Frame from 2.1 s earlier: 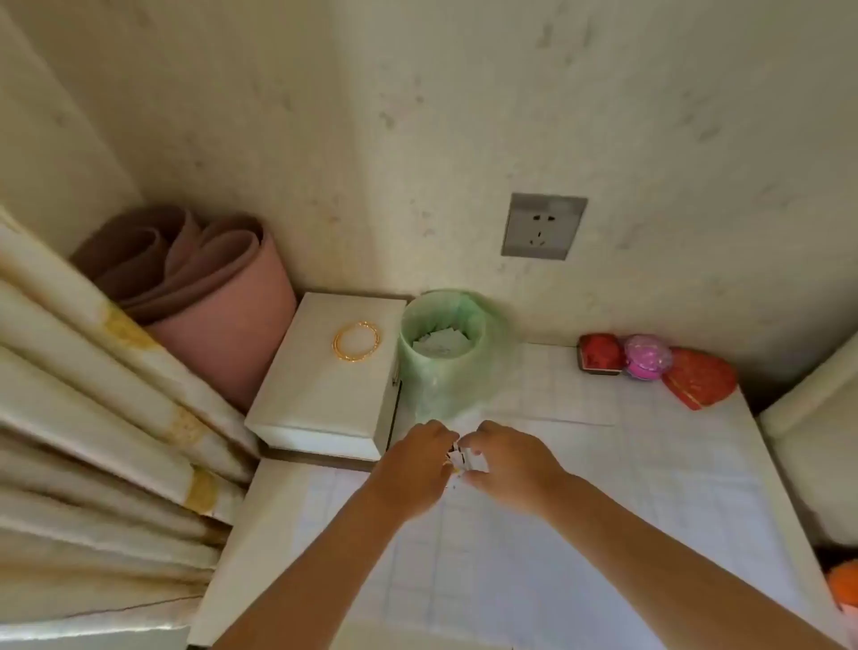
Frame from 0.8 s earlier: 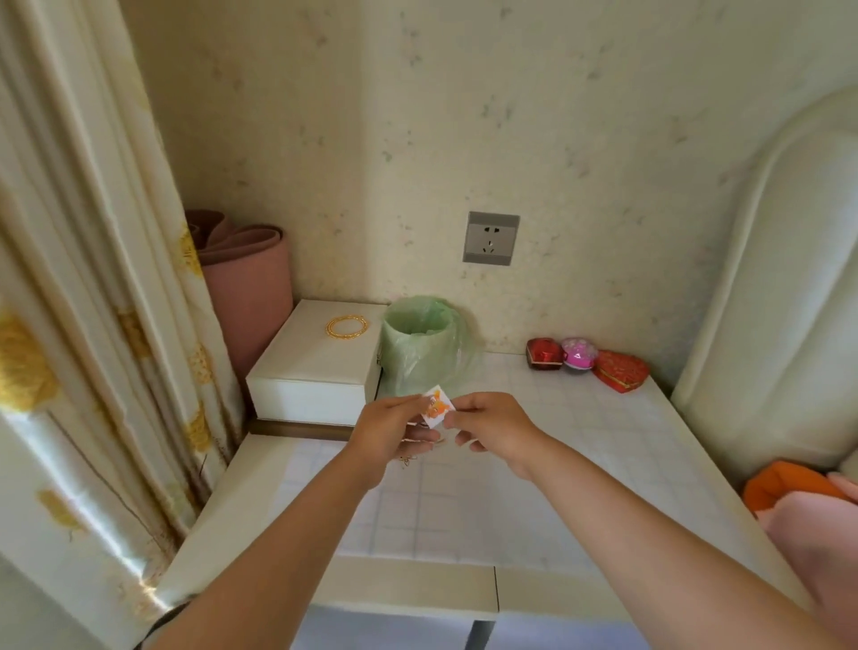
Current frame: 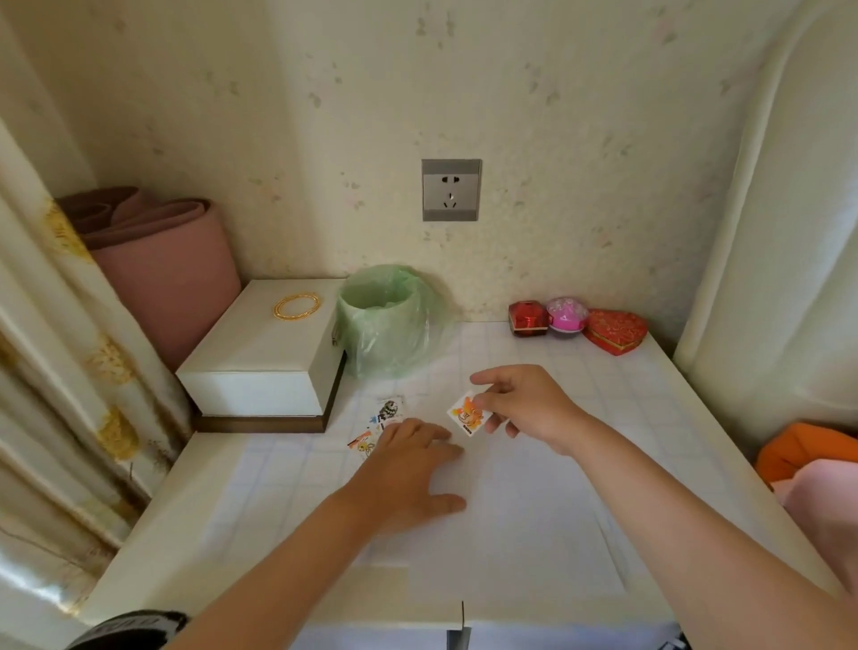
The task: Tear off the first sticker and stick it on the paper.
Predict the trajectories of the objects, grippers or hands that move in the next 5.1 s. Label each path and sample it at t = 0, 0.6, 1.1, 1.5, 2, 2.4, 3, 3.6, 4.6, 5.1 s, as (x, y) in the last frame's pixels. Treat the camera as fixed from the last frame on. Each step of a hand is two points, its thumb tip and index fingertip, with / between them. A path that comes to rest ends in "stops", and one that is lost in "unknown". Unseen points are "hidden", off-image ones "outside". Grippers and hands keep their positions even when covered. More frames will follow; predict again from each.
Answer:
orange cartoon sticker: (468, 413) (443, 384) (428, 385) (421, 389) (420, 389) (413, 382) (416, 382) (413, 381) (417, 369) (417, 372)
left hand: (463, 495)/(463, 443) (448, 381)/(444, 383) (428, 378)/(423, 375) (429, 380)/(424, 382) (428, 376)/(426, 376) (421, 372)/(424, 370) (421, 374)/(427, 369) (420, 374)/(424, 369) (416, 364)/(417, 364) (414, 361)/(420, 361)
right hand: (477, 400)/(469, 385) (452, 370)/(449, 368) (440, 374)/(439, 380) (437, 371)/(430, 383) (434, 371)/(431, 386) (432, 367)/(424, 376) (434, 367)/(426, 383) (431, 365)/(425, 382) (426, 361)/(419, 378) (427, 356)/(416, 369)

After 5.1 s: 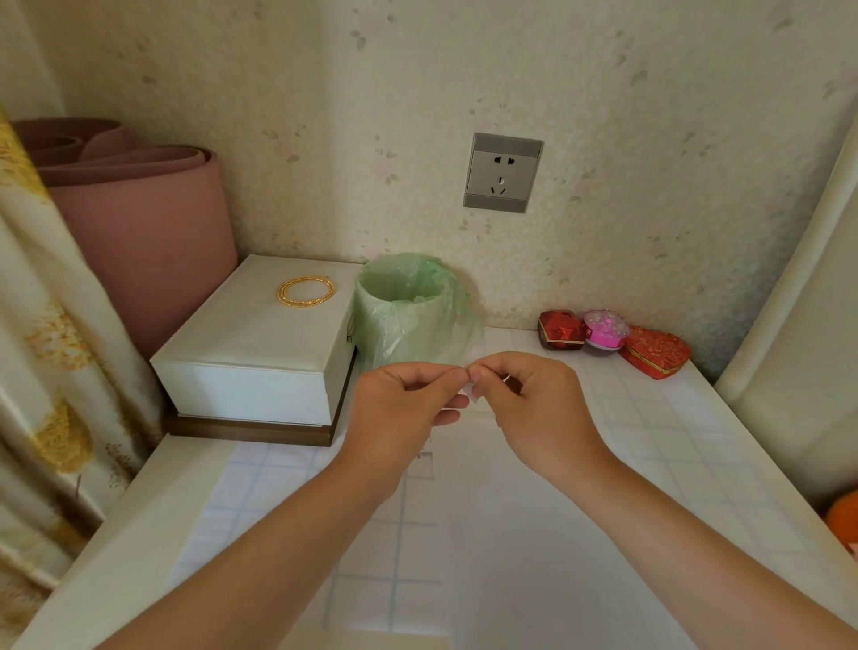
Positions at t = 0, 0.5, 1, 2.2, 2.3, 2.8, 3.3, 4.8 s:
orange cartoon sticker: (465, 386) (469, 374) (463, 380) (378, 327) (371, 324) (400, 349) (466, 373) (485, 423)
white sticker backing: hidden (476, 356) (469, 364) (422, 267) (410, 281) hidden hidden hidden
left hand: (463, 372)/(469, 373) (465, 373)/(473, 373) (461, 381)/(467, 389) (363, 329)/(359, 340) (354, 329)/(353, 339) (382, 346)/(398, 352) (444, 361)/(439, 361) (461, 490)/(464, 424)
right hand: (478, 367)/(464, 383) (479, 369)/(470, 375) (471, 379)/(461, 390) (440, 264)/(438, 285) (440, 278)/(433, 292) (396, 366)/(404, 339) (478, 368)/(480, 369) (501, 412)/(497, 422)

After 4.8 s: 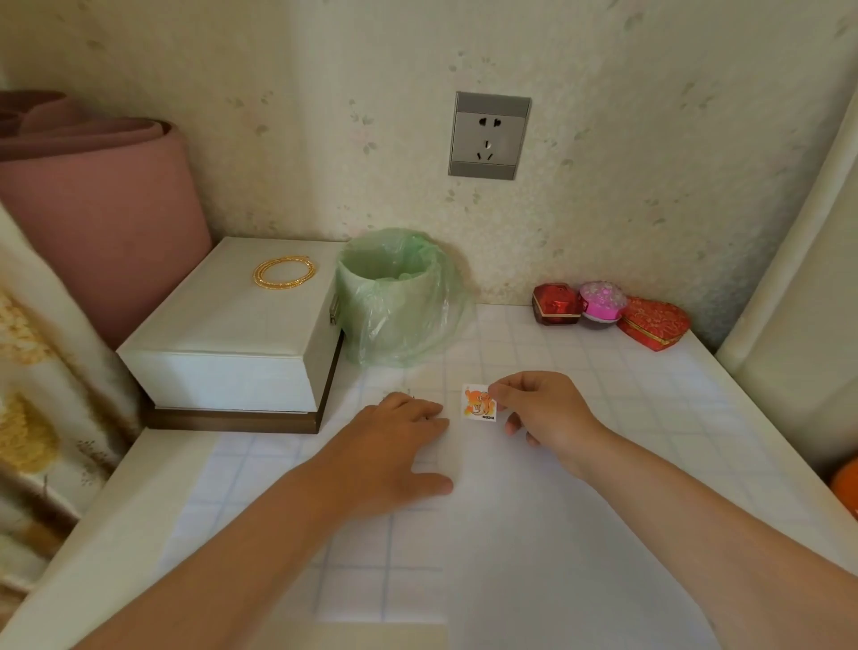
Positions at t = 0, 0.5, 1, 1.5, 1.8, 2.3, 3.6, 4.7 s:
orange cartoon sticker: (479, 403) (462, 429) stops
left hand: (455, 473)/(457, 405) (460, 474)/(446, 409) (458, 479)/(442, 417) (454, 481)/(466, 445) (455, 476)/(466, 439) (456, 476)/(464, 437) (462, 473)/(438, 444) (446, 461)/(437, 429)
right hand: (495, 391)/(491, 401) (462, 414)/(470, 418) (459, 414)/(466, 420) (461, 416)/(467, 422) (459, 412)/(473, 418) (496, 442)/(469, 423) (496, 463)/(474, 442) (485, 456)/(469, 442)

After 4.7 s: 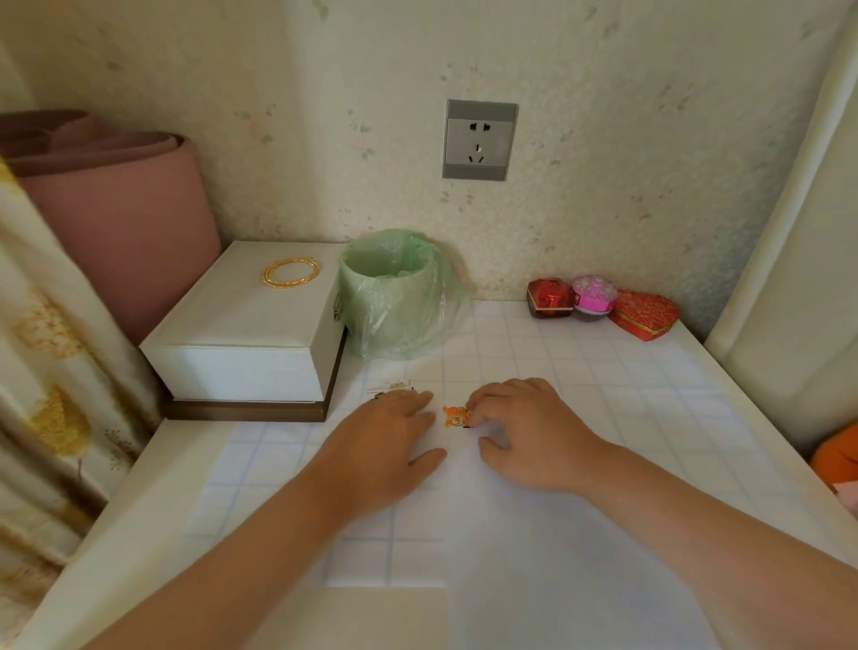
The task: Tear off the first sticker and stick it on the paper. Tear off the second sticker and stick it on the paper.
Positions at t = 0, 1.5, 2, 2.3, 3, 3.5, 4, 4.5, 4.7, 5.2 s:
green and black cartoon sticker: (386, 393) (365, 413) (419, 415) (422, 377) (430, 366) (426, 367) (430, 374) (430, 362) (435, 361) (444, 356)
left hand: (443, 442)/(435, 415) (360, 406)/(365, 375) (418, 397)/(423, 396) (427, 361)/(420, 367) (441, 343)/(434, 352) (437, 346)/(435, 355) (449, 356)/(445, 362) (441, 345)/(436, 338) (439, 341)/(428, 337) (439, 348)/(443, 359)
right hand: (480, 438)/(466, 427) (387, 397)/(370, 393) (436, 400)/(431, 394) (439, 359)/(434, 364) (446, 344)/(441, 358) (449, 346)/(443, 362) (446, 355)/(446, 373) (453, 344)/(442, 362) (456, 340)/(449, 363) (451, 346)/(447, 364)

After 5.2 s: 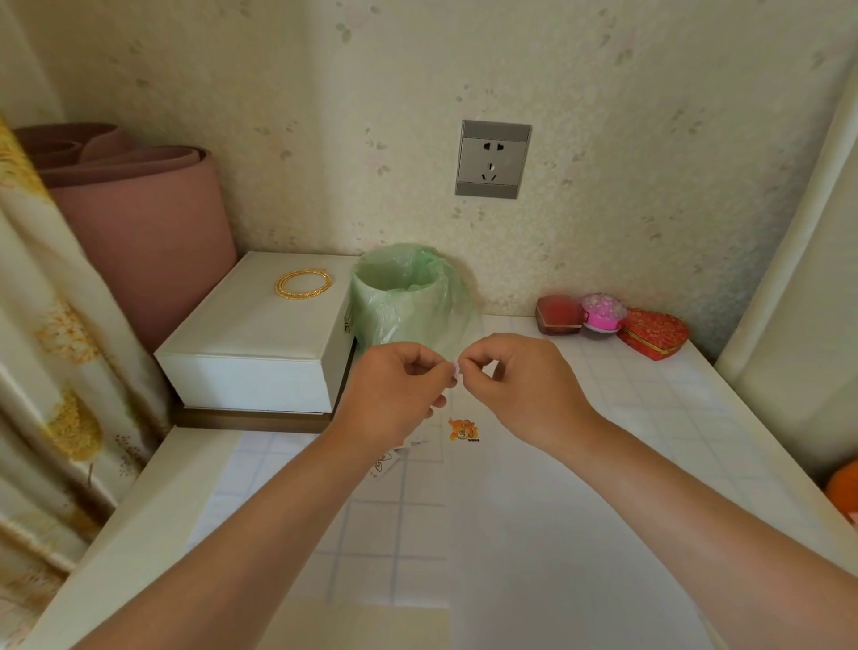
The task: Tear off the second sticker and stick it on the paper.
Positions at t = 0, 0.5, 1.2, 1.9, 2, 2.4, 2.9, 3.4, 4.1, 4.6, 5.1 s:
green and black cartoon sticker: (456, 373) (442, 362) (368, 309) (437, 353) (450, 370) (460, 385) (479, 383) (489, 402) (508, 413) (503, 426) (501, 430)
white sticker backing: hidden (446, 357) (398, 266) hidden hidden hidden hidden hidden hidden hidden hidden
left hand: (449, 364)/(453, 375) (435, 356)/(436, 366) (348, 317)/(356, 330) (426, 359)/(433, 371) (441, 370)/(447, 383) (455, 378)/(451, 402) (458, 375)/(460, 387) (466, 387)/(469, 398) (470, 449)/(488, 437) (471, 452)/(483, 422) (471, 453)/(482, 424)
right hand: (462, 362)/(458, 380) (448, 353)/(448, 364) (420, 264)/(415, 274) (445, 376)/(447, 364) (459, 376)/(461, 375) (478, 390)/(478, 395) (498, 380)/(494, 386) (503, 377)/(502, 390) (517, 402)/(517, 407) (503, 413)/(511, 417) (494, 416)/(506, 420)

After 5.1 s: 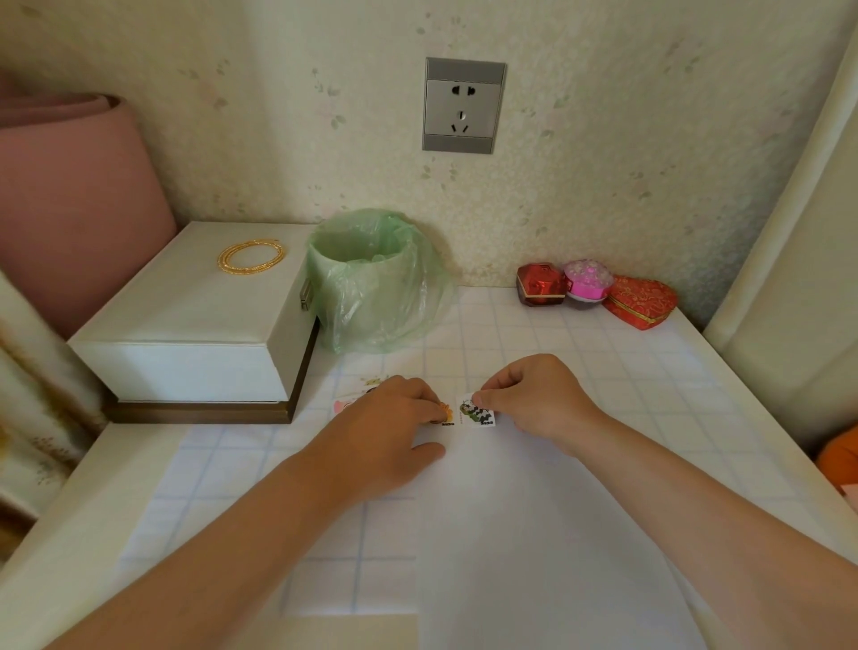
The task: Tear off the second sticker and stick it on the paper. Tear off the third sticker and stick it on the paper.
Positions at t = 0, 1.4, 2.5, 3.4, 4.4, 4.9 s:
left hand: (444, 439)/(457, 406) (457, 457)/(463, 419) (463, 455)/(462, 425) (466, 459)/(464, 417) (470, 456)/(452, 416) (444, 439)/(432, 421)
right hand: (470, 397)/(483, 400) (492, 424)/(494, 412) (498, 451)/(474, 411) (502, 447)/(485, 426) (507, 446)/(488, 424) (484, 425)/(491, 434)

